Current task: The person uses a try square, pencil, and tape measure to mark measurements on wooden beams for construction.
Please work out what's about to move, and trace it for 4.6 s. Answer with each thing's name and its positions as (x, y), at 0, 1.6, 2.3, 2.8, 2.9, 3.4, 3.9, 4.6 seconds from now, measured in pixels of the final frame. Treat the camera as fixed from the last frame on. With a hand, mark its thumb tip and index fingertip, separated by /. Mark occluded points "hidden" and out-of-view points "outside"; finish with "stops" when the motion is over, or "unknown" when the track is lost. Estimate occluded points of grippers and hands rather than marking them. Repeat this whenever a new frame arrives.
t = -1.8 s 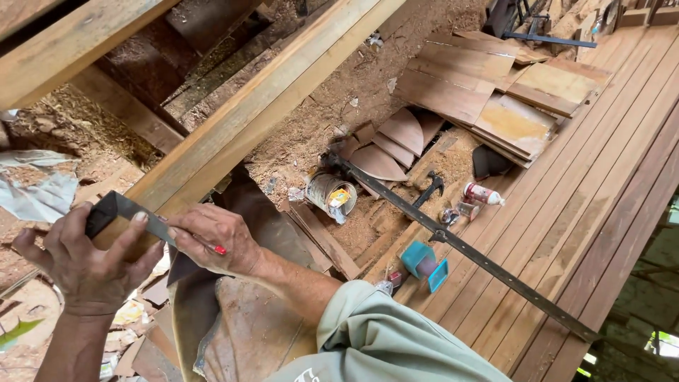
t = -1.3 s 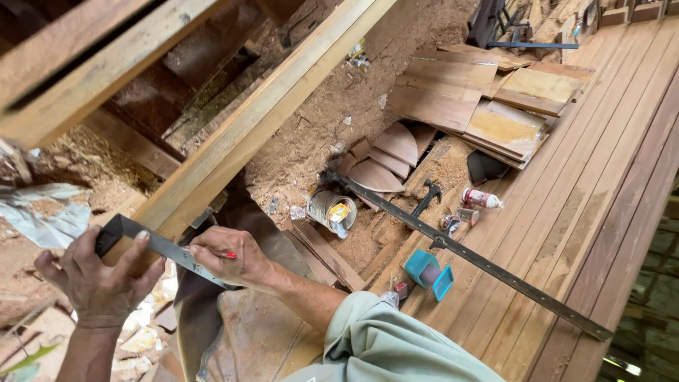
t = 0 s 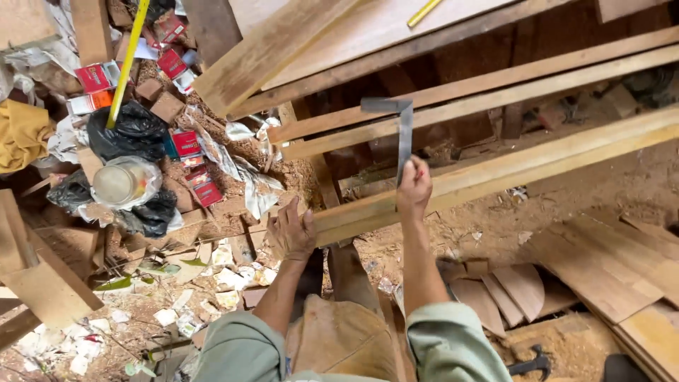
metal try square: (405, 132) (391, 83) (391, 83) hidden hidden hidden hidden hidden
pen with red cap: hidden (410, 124) (377, 179) (353, 218) (351, 219) (337, 221) (316, 224) (316, 223)
yellow measuring tape: (424, 13) (379, 107) (303, 178) (306, 221) (305, 220) (275, 229) (264, 231) (263, 233)
left hand: (309, 213)/(297, 198) (304, 212)/(282, 198) (306, 246)/(308, 233) (261, 252)/(262, 254) (255, 245)/(256, 247) (250, 234)/(250, 231) (253, 231)/(256, 227) (257, 230)/(260, 227)
right hand: (407, 166)/(405, 161) (406, 96)/(407, 104) (325, 256)/(325, 250) (339, 220)/(345, 209) (336, 217)/(341, 211) (321, 214)/(327, 212) (301, 219)/(305, 215) (301, 219)/(307, 216)

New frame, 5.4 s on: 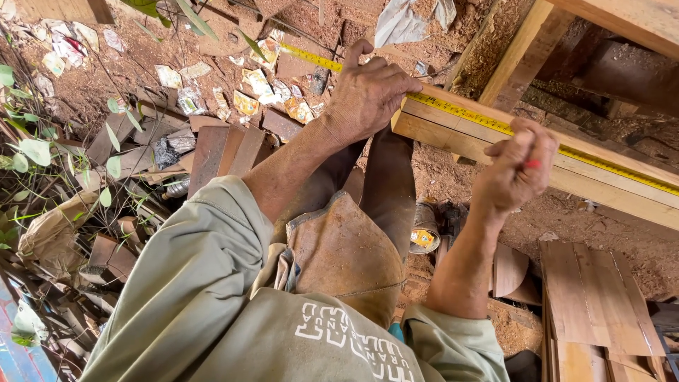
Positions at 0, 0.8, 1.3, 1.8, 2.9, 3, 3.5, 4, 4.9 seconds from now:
pen with red cap: (527, 163) (455, 153) (449, 152) (447, 152) (448, 153) (454, 155) (549, 155) (564, 163) (571, 161)
right hand: (527, 139)/(508, 129) (440, 136)/(451, 141) (435, 129)/(442, 132) (435, 128)/(441, 130) (436, 128)/(441, 131) (445, 131)/(447, 132) (533, 137)/(543, 134) (542, 137)/(556, 140) (544, 137)/(555, 143)

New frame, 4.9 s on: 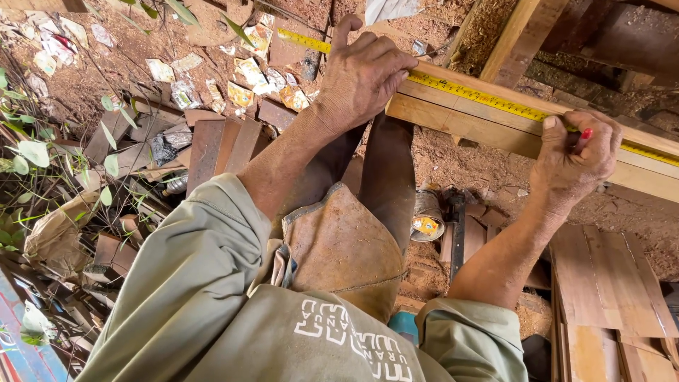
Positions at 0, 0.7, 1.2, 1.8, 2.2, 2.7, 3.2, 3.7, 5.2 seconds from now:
pen with red cap: (582, 139) (607, 149) (631, 157) (562, 125) (563, 127) (563, 127) (564, 127) (563, 132) (568, 131)
yellow measuring tape: (490, 101) (536, 119) (535, 120) (523, 111) stops
left hand: (404, 63)/(414, 59) (398, 59)/(398, 53) (394, 58)/(393, 50) (402, 60)/(403, 54) (410, 61)/(410, 61) stops
right hand: (553, 113)/(565, 120) (582, 130)/(597, 136) (621, 141)/(621, 143) (540, 110)/(552, 125) (540, 111)/(552, 128) (542, 113)/(549, 125) (538, 110)/(549, 128) (533, 115)/(550, 118) (534, 112)/(549, 121)

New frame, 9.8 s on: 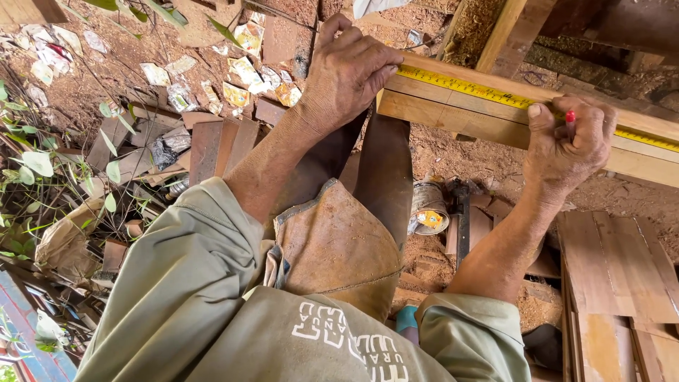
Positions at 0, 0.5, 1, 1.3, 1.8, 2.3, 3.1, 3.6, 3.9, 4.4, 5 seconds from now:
pen with red cap: (570, 122) (570, 121) (580, 165) (471, 135) (441, 128) (442, 129) (443, 129) (443, 128) (443, 128) (468, 136) (505, 191)
left hand: (399, 61)/(397, 59) (399, 61)/(397, 58) (399, 59)/(398, 56) (396, 56)/(397, 57) (393, 52)/(395, 56) (390, 52)/(397, 53) (394, 51)/(398, 53) (395, 54)/(397, 52) (395, 54)/(398, 52) (390, 53)/(396, 57) outside
right hand: (534, 106)/(556, 107) (533, 107)/(555, 108) (598, 136)/(571, 114) (497, 131)/(456, 112) (425, 104)/(432, 112) (425, 105)/(433, 111) (427, 103)/(432, 109) (427, 104)/(433, 109) (426, 104)/(433, 111) (457, 112)/(457, 112) (525, 170)/(494, 157)

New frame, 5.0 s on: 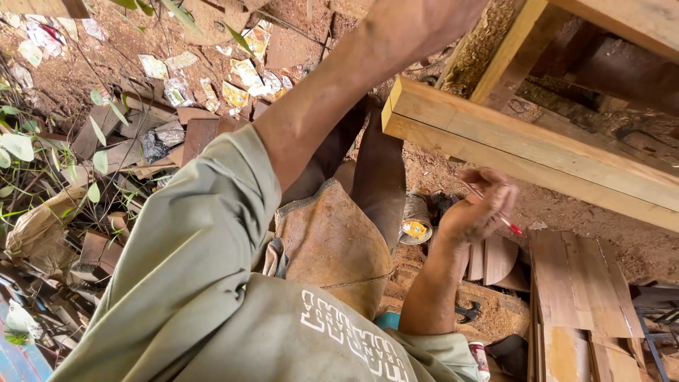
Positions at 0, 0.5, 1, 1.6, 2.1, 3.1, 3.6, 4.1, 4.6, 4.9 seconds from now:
metal try square: hidden outside outside outside (616, 244) (447, 150) (429, 154) (418, 152) stops
pen with red cap: (492, 208) (437, 197) outside outside outside (541, 98) (479, 75) (465, 88) (467, 78) hidden
left hand: (467, 13)/(471, 15) (421, 174)/(431, 158) (489, 184)/(529, 124) (486, 169)/(512, 132) (540, 224)/(528, 211) (523, 166)/(516, 159) (508, 124)/(437, 158) (499, 103)/(432, 140) (490, 107)/(432, 143) (489, 108)/(432, 143)
right hand: (510, 191)/(484, 177) (426, 188)/(409, 200) outside outside (659, 270)/(659, 268) (512, 114)/(513, 114) (463, 112)/(456, 103) (449, 126)/(442, 112) (451, 120)/(445, 106) (450, 118)/(443, 106)

